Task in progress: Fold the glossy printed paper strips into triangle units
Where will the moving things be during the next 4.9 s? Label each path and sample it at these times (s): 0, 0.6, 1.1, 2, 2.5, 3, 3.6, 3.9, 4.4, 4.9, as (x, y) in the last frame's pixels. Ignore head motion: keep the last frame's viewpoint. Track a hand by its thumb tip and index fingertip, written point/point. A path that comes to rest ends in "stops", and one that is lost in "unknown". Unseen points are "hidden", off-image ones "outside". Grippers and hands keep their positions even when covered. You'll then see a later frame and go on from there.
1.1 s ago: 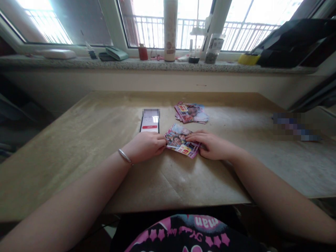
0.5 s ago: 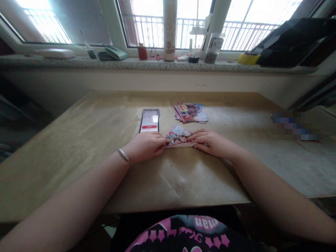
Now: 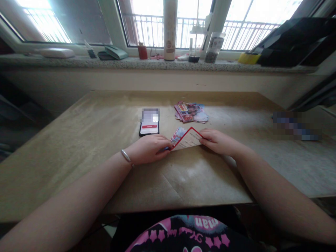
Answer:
glossy printed paper square: (186, 139) (187, 143) (185, 144) (183, 146) (182, 147) (184, 144) stops
left hand: (168, 151)/(172, 151) (171, 151)/(180, 146) (171, 150)/(179, 140) (169, 151)/(182, 147) (170, 150)/(180, 145) (172, 150)/(181, 145) (172, 153)/(179, 142) stops
right hand: (199, 140)/(203, 147) (199, 135)/(200, 141) (195, 134)/(191, 135) (194, 137)/(186, 135) (191, 151)/(183, 144) (191, 140)/(182, 139) (188, 145)/(181, 140) (188, 145)/(178, 139) (187, 145)/(177, 138) (188, 145)/(175, 137)

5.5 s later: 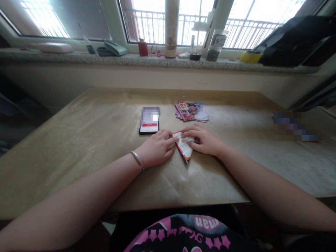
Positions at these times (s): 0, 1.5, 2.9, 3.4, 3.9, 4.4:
left hand: (174, 148)/(179, 141) (179, 154)/(185, 143) stops
right hand: (189, 143)/(181, 140) (195, 142)/(195, 146) (196, 142)/(196, 145) (197, 136)/(196, 139) (195, 134)/(197, 135) (196, 135)/(198, 132)

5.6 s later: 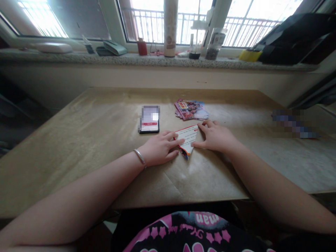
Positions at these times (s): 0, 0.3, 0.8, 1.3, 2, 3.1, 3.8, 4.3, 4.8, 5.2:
glossy printed paper square: (187, 139) (187, 139) (188, 139) (186, 138) (184, 134) (180, 134) (180, 134) (181, 134) stops
left hand: (179, 152)/(184, 141) (179, 152)/(184, 141) (179, 152)/(184, 141) (176, 145)/(185, 135) (178, 145)/(183, 146) (171, 143)/(177, 144) (171, 145)/(180, 144) stops
right hand: (191, 145)/(198, 126) (191, 146)/(198, 126) (193, 147)/(189, 137) (193, 146)/(188, 141) (191, 141)/(184, 143) (190, 144)/(181, 143) (193, 144)/(181, 143) (197, 143)/(186, 144) (199, 142)/(189, 143) (205, 139)/(195, 143)

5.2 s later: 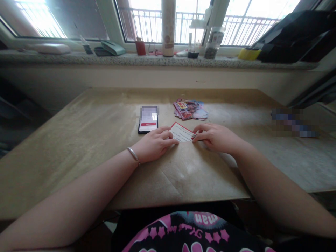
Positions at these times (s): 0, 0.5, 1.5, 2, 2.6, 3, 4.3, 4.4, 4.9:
left hand: (171, 144)/(179, 144) (170, 144)/(178, 144) (169, 145)/(178, 144) (173, 146)/(181, 143) (175, 146)/(182, 143) (171, 145)/(177, 144) (158, 142)/(165, 145) (157, 141)/(163, 146) (151, 142)/(159, 148)
right hand: (203, 139)/(193, 143) (209, 137)/(201, 142) (215, 135)/(208, 143) (191, 141)/(184, 140) (189, 141)/(183, 143) stops

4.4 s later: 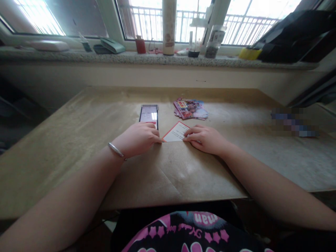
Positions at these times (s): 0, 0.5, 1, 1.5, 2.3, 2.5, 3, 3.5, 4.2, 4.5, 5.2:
left hand: (156, 140)/(162, 145) (151, 141)/(158, 147) (150, 141)/(157, 148) (160, 141)/(167, 141) (153, 141)/(158, 146) (152, 141)/(157, 145) (151, 140)/(156, 144) (164, 142)/(169, 136) (166, 145)/(173, 143) (167, 147)/(176, 141) (165, 144)/(171, 139)
right hand: (190, 141)/(184, 143) (190, 141)/(184, 143) (190, 141)/(184, 143) (189, 141)/(183, 142) (189, 140)/(181, 141) (189, 140)/(181, 140) (190, 140)/(181, 141) (191, 138)/(181, 142) (188, 135)/(188, 130) (185, 143)/(181, 128) (183, 150)/(183, 133)

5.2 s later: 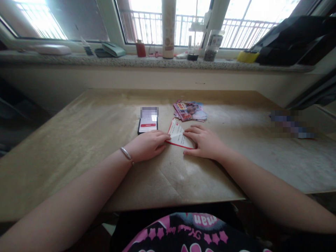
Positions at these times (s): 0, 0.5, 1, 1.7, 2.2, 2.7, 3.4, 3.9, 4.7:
glossy printed paper square: (178, 137) (178, 135) (178, 135) (185, 131) (187, 131) (186, 131) (184, 134) (179, 137) (179, 136)
left hand: (166, 146)/(171, 141) (164, 143)/(164, 144) (167, 145)/(176, 139) (168, 151)/(174, 146) (172, 155)/(176, 143) (171, 153)/(175, 144) (170, 151)/(173, 142) (169, 148)/(173, 140) (167, 147)/(173, 145)
right hand: (183, 152)/(183, 135) (186, 146)/(184, 137) (186, 143)/(186, 136) (197, 130)/(199, 133) (200, 132)/(204, 135) (190, 138)/(180, 137) (195, 135)/(189, 129) (193, 146)/(187, 138) (192, 145)/(189, 147)

